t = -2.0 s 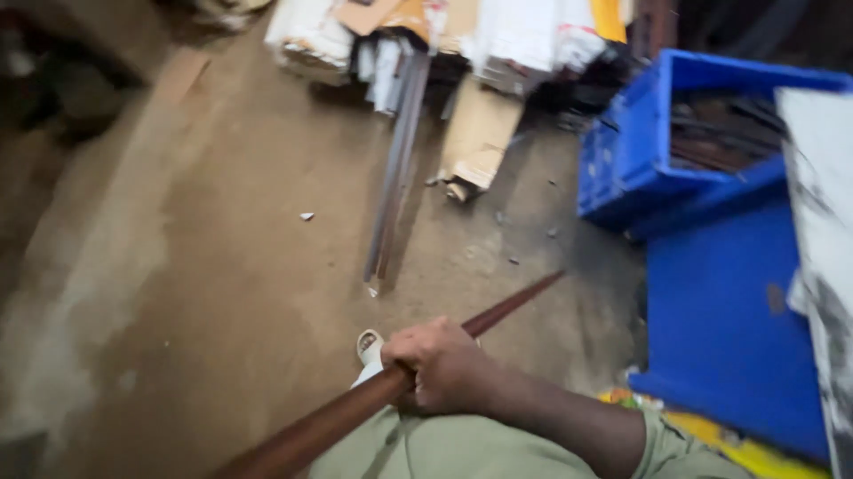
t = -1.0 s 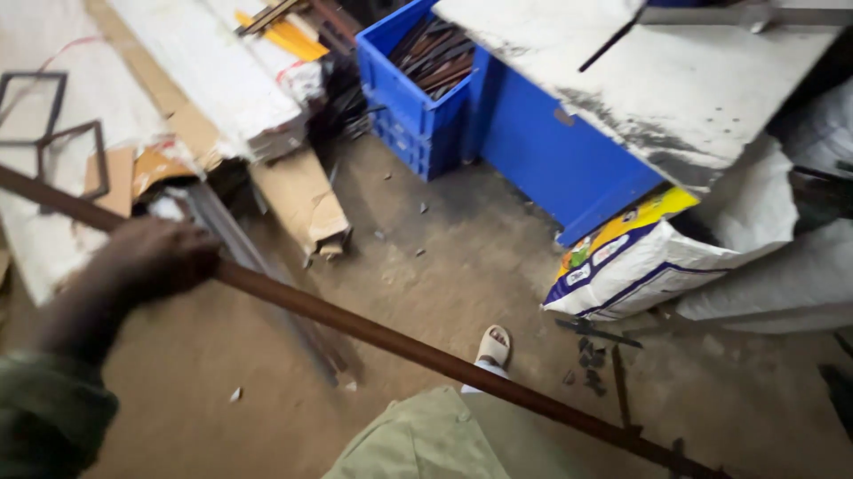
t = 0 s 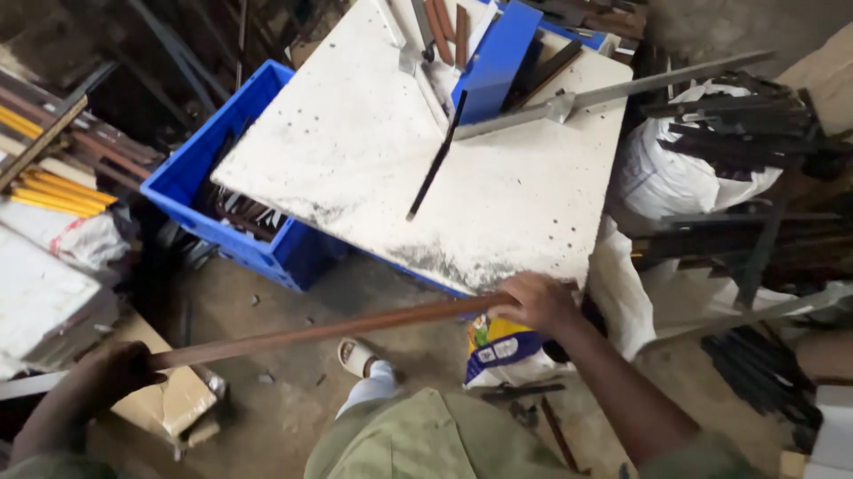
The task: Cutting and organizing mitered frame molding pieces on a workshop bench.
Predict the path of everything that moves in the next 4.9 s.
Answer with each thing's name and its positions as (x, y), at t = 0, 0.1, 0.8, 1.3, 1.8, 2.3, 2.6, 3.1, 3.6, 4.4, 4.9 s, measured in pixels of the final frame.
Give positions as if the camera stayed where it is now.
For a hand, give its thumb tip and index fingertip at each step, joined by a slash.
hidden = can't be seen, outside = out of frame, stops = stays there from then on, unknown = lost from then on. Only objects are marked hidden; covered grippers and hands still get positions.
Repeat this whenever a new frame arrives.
long brown molding strip: (253, 343) (249, 309) (313, 204) (332, 196) (283, 208) (245, 213) (318, 230) (336, 195) (297, 206) (268, 220) (321, 197)
short mitered brown molding piece: hidden hidden hidden hidden hidden (465, 126) (471, 102) stops
left hand: (201, 344)/(200, 341) (196, 321)/(194, 316) (318, 211)/(332, 183) (305, 203)/(323, 184) (308, 201)/(323, 183) (320, 208)/(335, 193) (375, 207)/(389, 195) (318, 196)/(330, 185) (319, 199)/(330, 187) (360, 210)/(366, 204) (286, 205)/(298, 189)
right hand: (497, 313)/(507, 289) (482, 261)/(490, 238) (488, 167)/(516, 146) (483, 168)/(511, 144) (483, 166)/(507, 143) (478, 209)/(494, 196) (457, 198)/(458, 179) (488, 167)/(508, 147) (485, 162)/(504, 145) (446, 220)/(456, 194) (479, 174)/(503, 154)

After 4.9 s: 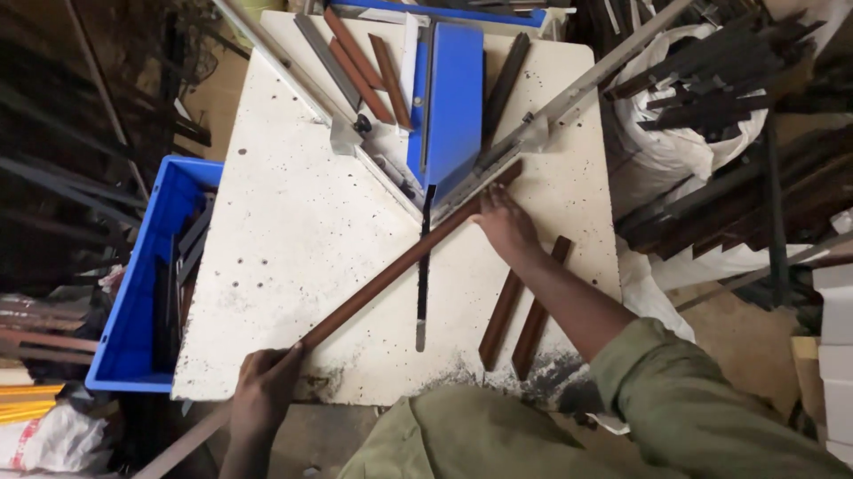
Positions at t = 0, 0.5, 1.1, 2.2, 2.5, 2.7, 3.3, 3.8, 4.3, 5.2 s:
long brown molding strip: (327, 326) (323, 329) (244, 400) (332, 318) (309, 334) (294, 345) (268, 386) (336, 341) (338, 317) (237, 395)
short mitered brown molding piece: hidden hidden (471, 237) (527, 313) stops
left hand: (298, 362)/(304, 341) (306, 354)/(310, 336) (307, 353)/(314, 336) (319, 341)/(327, 321) (324, 337)/(324, 326) (325, 336)/(331, 322) (348, 326)/(355, 318) (342, 350)/(345, 334) (302, 354)/(306, 343) (307, 351)/(309, 341)
right hand: (474, 220)/(492, 188) (474, 212)/(491, 177) (469, 249)/(469, 217) (477, 209)/(490, 177) (476, 207)/(490, 176) (476, 204)/(490, 172) (482, 300)/(494, 266) (461, 250)/(471, 214) (478, 211)/(496, 178) (481, 290)/(484, 252)

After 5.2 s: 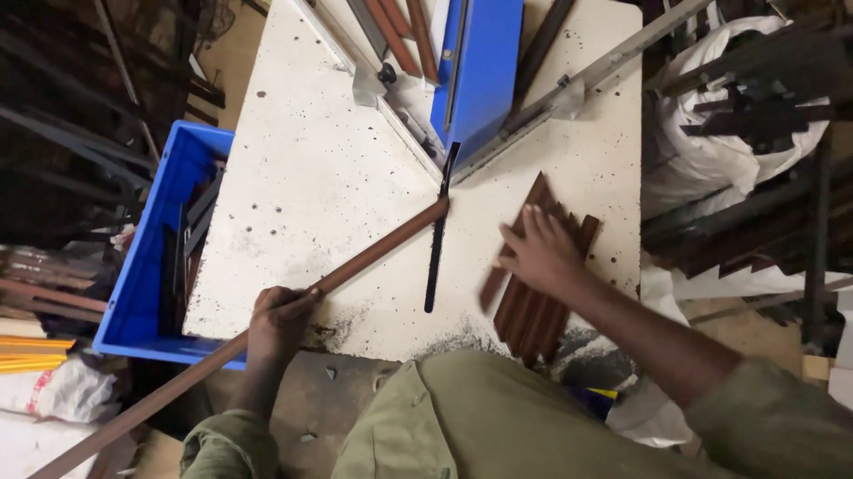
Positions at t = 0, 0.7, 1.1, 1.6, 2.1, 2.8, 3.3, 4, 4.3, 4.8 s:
long brown molding strip: (247, 339) (362, 275) (324, 285) (300, 301) (275, 331) (365, 262) (326, 284) (285, 322) (337, 300) (357, 267)
short mitered brown molding piece: (512, 243) (546, 267) stops
short mitered brown molding piece: hidden hidden hidden hidden (519, 249) (542, 257) stops
left hand: (317, 304)/(319, 295) (361, 291)/(370, 274) (329, 295)/(336, 277) (334, 295)/(337, 282) (356, 289)/(364, 278) (337, 305)/(339, 279) (334, 292)/(338, 278) (344, 293)/(351, 277) (416, 260)/(423, 244) (326, 301)/(335, 276)
right hand: (495, 260)/(501, 222) (489, 201)/(507, 168) (480, 194)/(508, 160) (479, 193)/(510, 145) (501, 268)/(505, 236) (494, 188)/(510, 154) (479, 189)/(512, 148) (491, 267)/(505, 225) (459, 254)/(480, 211) (491, 194)/(519, 155)

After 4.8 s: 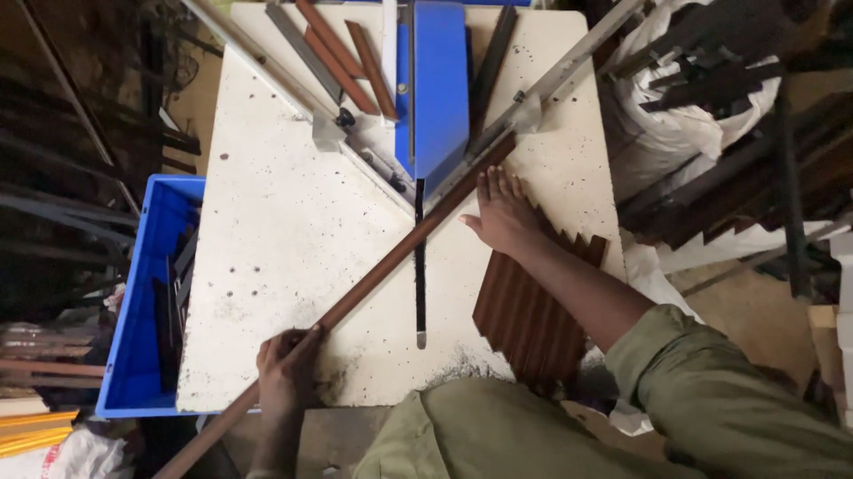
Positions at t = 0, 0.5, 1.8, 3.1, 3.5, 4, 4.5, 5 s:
long brown molding strip: (340, 310) (299, 345) (337, 313) (333, 338) (400, 261) (409, 249) (409, 247) (393, 282)
left hand: (314, 349)/(319, 324) (321, 341)/(321, 326) (330, 332)/(334, 319) (365, 317)/(364, 306) (377, 301)/(379, 289) (339, 331)/(344, 312) (338, 322)/(335, 321) (371, 314)/(374, 302)
right hand: (464, 214)/(485, 172) (452, 212)/(485, 166) (467, 210)/(476, 176) (460, 271)/(470, 232) (457, 228)/(468, 191) (461, 214)/(478, 177) (465, 212)/(472, 187) (540, 277)/(498, 263)

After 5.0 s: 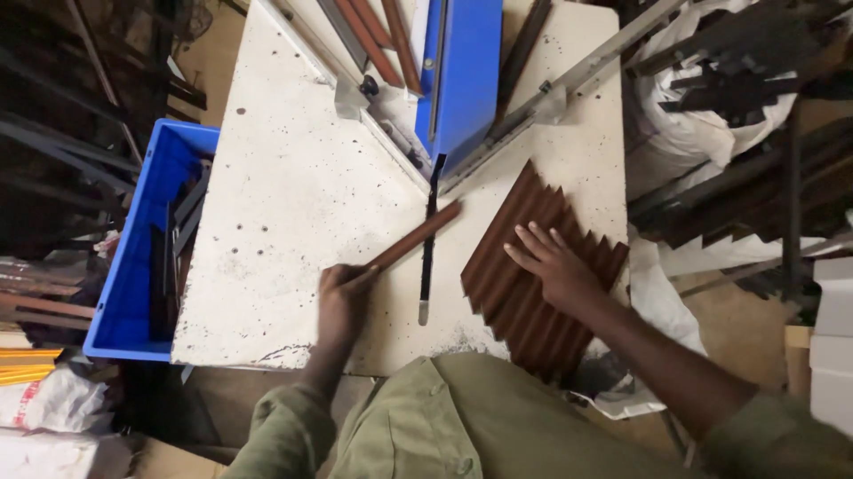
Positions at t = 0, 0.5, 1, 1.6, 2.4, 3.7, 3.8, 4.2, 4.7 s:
long brown molding strip: (397, 250) (457, 189) (477, 175) (485, 166) (454, 208) (401, 160) (401, 161) (376, 206) (304, 247)
short mitered brown molding piece: (496, 225) (493, 231) (493, 231) (493, 231) (493, 231) (493, 231) (493, 231) (504, 239) (447, 199)
left hand: (373, 280)/(377, 268) (375, 242)/(375, 226) (306, 270)/(301, 253) (305, 268)/(296, 249) (345, 266)/(342, 245) (413, 187)/(389, 143) (413, 190)/(390, 143) (379, 219)/(369, 190) (352, 248)/(347, 230)
right hand: (543, 261)/(503, 242) (456, 213)/(468, 178) (479, 186)/(501, 148) (480, 177)/(501, 138) (488, 223)/(483, 204) (573, 276)/(570, 252) (555, 246)/(547, 225) (542, 187)/(543, 180) (511, 201)/(508, 191)

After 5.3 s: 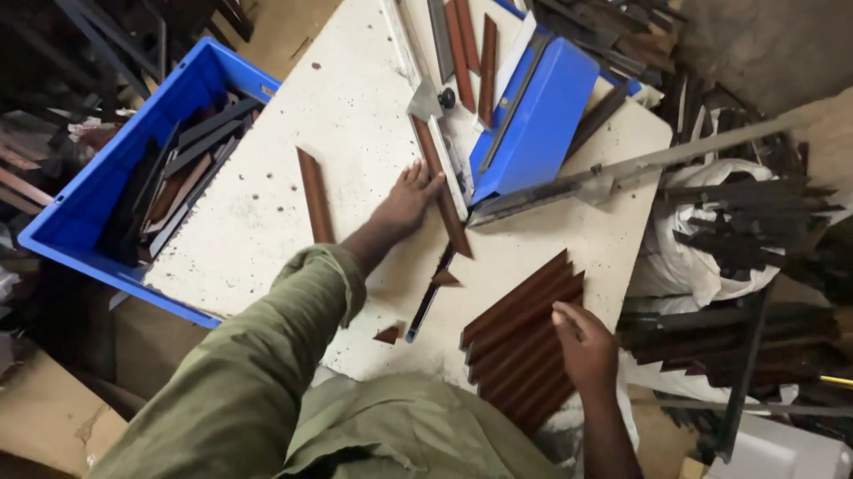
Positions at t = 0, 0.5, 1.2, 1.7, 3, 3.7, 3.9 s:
long brown molding strip: (317, 210) (317, 210) (291, 236) (263, 245) stops
short mitered brown molding piece: (518, 306) (518, 306) (518, 306) (518, 306) (521, 312) (431, 204) (436, 198)
short mitered brown molding piece: (514, 295) (514, 295) (520, 294) (437, 203) (375, 225) (301, 250) (301, 250)
short mitered brown molding piece: (441, 186) (436, 188) (307, 242) (283, 250) stops
left hand: (420, 199)/(438, 170) (438, 206)/(439, 166) (325, 265)/(327, 237) (435, 228)/(435, 195) (394, 253)/(392, 222) (428, 214)/(434, 186) (422, 216)/(431, 177)
right hand: (551, 316)/(556, 302) (561, 350)/(564, 334) (561, 279)/(560, 267) (511, 287)/(516, 271) (578, 301)/(565, 283) (540, 318)/(550, 298) (569, 344)/(580, 326)

